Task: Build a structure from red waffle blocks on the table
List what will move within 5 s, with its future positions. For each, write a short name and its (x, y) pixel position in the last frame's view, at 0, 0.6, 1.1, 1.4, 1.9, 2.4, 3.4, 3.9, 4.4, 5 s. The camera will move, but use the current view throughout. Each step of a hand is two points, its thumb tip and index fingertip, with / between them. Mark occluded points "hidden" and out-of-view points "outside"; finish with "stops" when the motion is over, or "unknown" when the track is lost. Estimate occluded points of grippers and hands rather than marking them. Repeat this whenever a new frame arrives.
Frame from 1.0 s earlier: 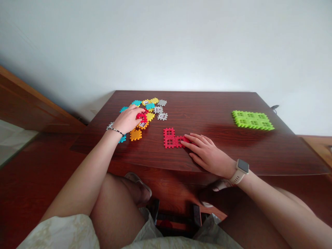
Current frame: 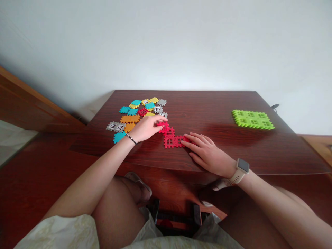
red square waffle block: (163, 127) (171, 130) (174, 130) (176, 130) stops
left hand: (162, 127)/(167, 122) (170, 131)/(176, 128) (172, 131)/(178, 127) (174, 130)/(180, 127) (176, 130)/(182, 126) stops

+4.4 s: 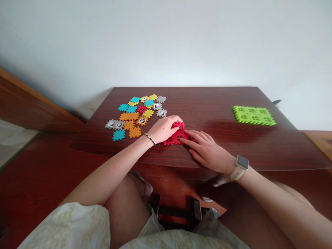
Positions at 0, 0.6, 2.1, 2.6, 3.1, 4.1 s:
left hand: (177, 127)/(182, 125) (178, 126)/(182, 125) (173, 125)/(175, 122) (173, 128)/(173, 126) stops

